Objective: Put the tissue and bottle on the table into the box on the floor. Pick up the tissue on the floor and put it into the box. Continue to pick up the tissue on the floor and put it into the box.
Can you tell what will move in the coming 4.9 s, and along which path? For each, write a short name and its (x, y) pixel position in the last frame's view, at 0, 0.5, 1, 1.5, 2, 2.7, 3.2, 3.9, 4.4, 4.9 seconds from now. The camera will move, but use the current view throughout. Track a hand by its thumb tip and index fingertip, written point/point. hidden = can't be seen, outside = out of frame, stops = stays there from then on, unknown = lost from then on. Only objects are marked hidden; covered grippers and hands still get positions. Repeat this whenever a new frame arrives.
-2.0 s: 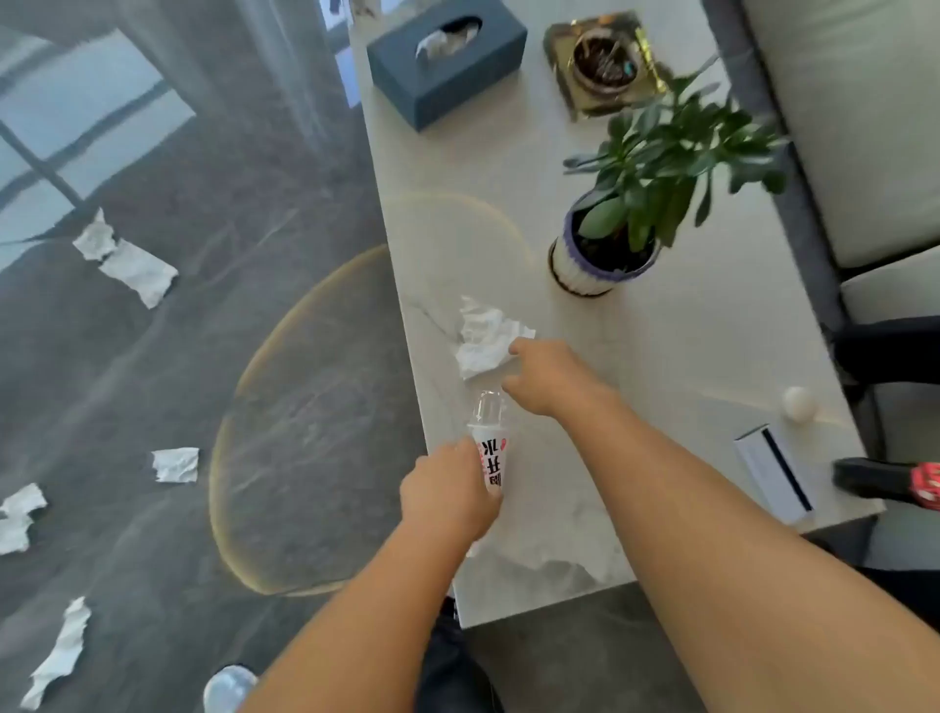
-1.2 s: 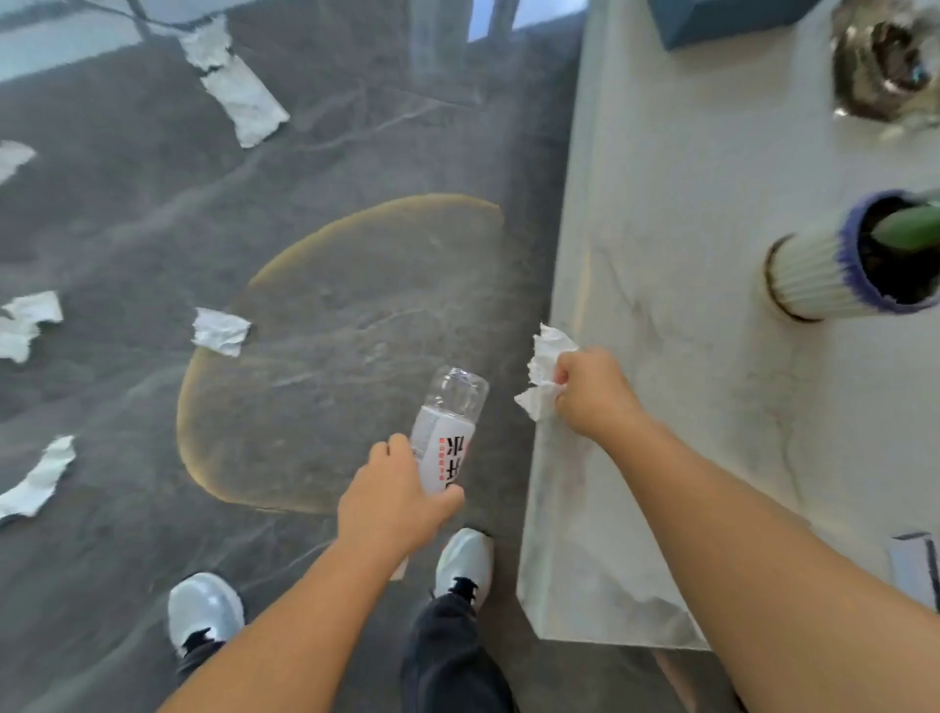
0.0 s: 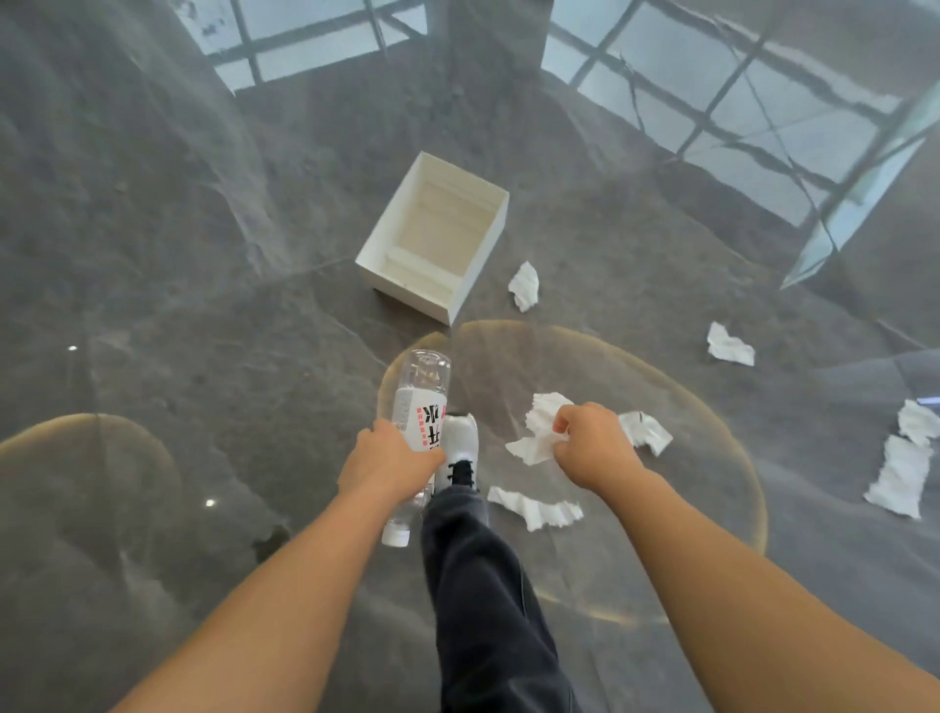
clear plastic bottle: (417, 434) (423, 247) (421, 236) stops
crumpled white tissue: (540, 428) (449, 235) (449, 221) hidden hidden hidden hidden hidden hidden hidden
small crumpled white tissue: (524, 285) (524, 285) (524, 285) (524, 285) (524, 285) (517, 296) (479, 267) (419, 221) hidden hidden
long twisted white tissue: (535, 510) (535, 510) (535, 510) (535, 510) (535, 510) (546, 474) (517, 285) (444, 250) hidden hidden
left hand: (442, 451)/(391, 437) (437, 243)/(402, 239) (396, 223)/(379, 215) (499, 241)/(493, 234) (526, 331)/(538, 317) (513, 325)/(515, 327) (457, 246)/(465, 249) (407, 244)/(421, 234) (535, 312)/(544, 312) (738, 402)/(751, 397)
right hand: (570, 442)/(557, 432) (469, 255)/(461, 252) (467, 253)/(462, 249) (553, 294)/(556, 294) (537, 452)/(548, 455) (520, 463)/(523, 459) (492, 305)/(491, 289) (461, 279)/(452, 263) (579, 366)/(585, 357) (729, 458)/(746, 463)

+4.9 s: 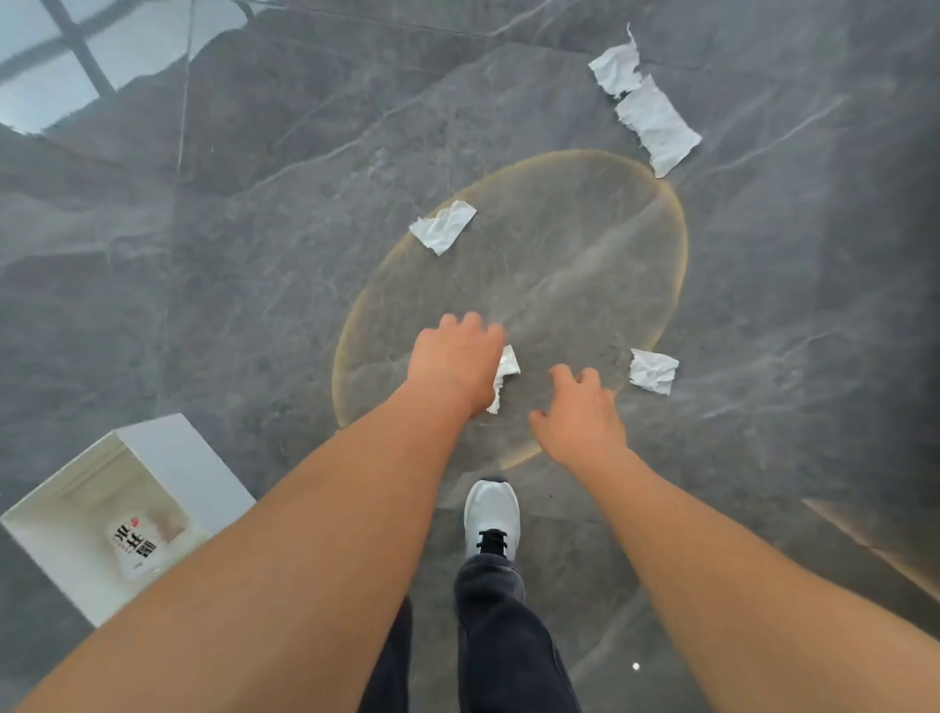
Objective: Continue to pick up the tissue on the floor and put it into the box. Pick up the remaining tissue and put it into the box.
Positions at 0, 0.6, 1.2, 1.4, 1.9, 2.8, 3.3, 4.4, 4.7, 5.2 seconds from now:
folded white tissue: (442, 226) (442, 226) (394, 274) (293, 362) (29, 604) hidden hidden hidden hidden hidden
bent torn white tissue: (504, 373) (504, 373) (491, 356) (469, 383) (153, 566) hidden hidden hidden hidden hidden
small square white tissue: (654, 370) (654, 370) (654, 370) (654, 370) (654, 370) (654, 370) (654, 370) (645, 330) (658, 283) (694, 218)
large torn white tissue: (648, 107) (648, 107) (648, 107) (648, 107) (648, 107) (648, 107) (648, 107) (648, 107) (642, 136) (649, 145)
left hand: (478, 368)/(482, 343) (437, 273)/(463, 237) (388, 312)/(393, 289) (297, 407)/(299, 386) (38, 648)/(50, 623) (106, 527)/(110, 510) (628, 355)/(627, 342) (656, 152)/(669, 97) (632, 131)/(631, 125) (629, 153)/(636, 147)
right hand: (537, 407)/(554, 378) (483, 379)/(489, 348) (504, 343)/(496, 332) (472, 372)/(462, 360) (145, 574)/(138, 564) (226, 489)/(230, 454) (753, 425)/(758, 395) (639, 322)/(654, 331) (652, 281)/(658, 281) (692, 233)/(695, 214)

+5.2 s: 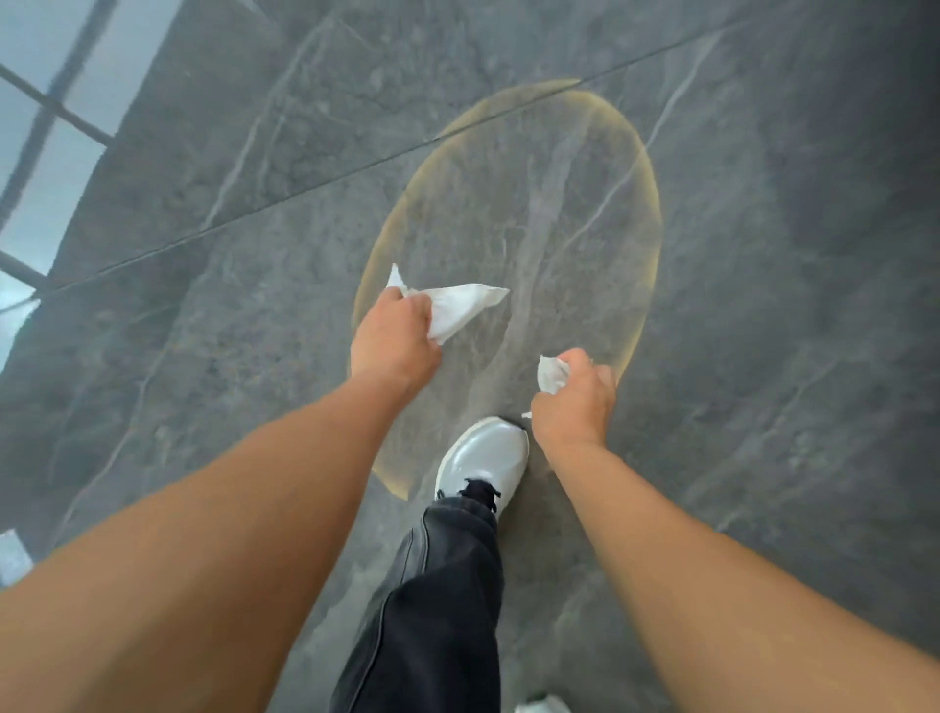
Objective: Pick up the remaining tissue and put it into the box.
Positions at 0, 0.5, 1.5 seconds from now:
small square white tissue: (552, 376) outside outside
large torn white tissue: (445, 306) outside outside
left hand: (421, 337)/(422, 332) outside outside
right hand: (557, 400)/(550, 373) outside/(442, 704) outside

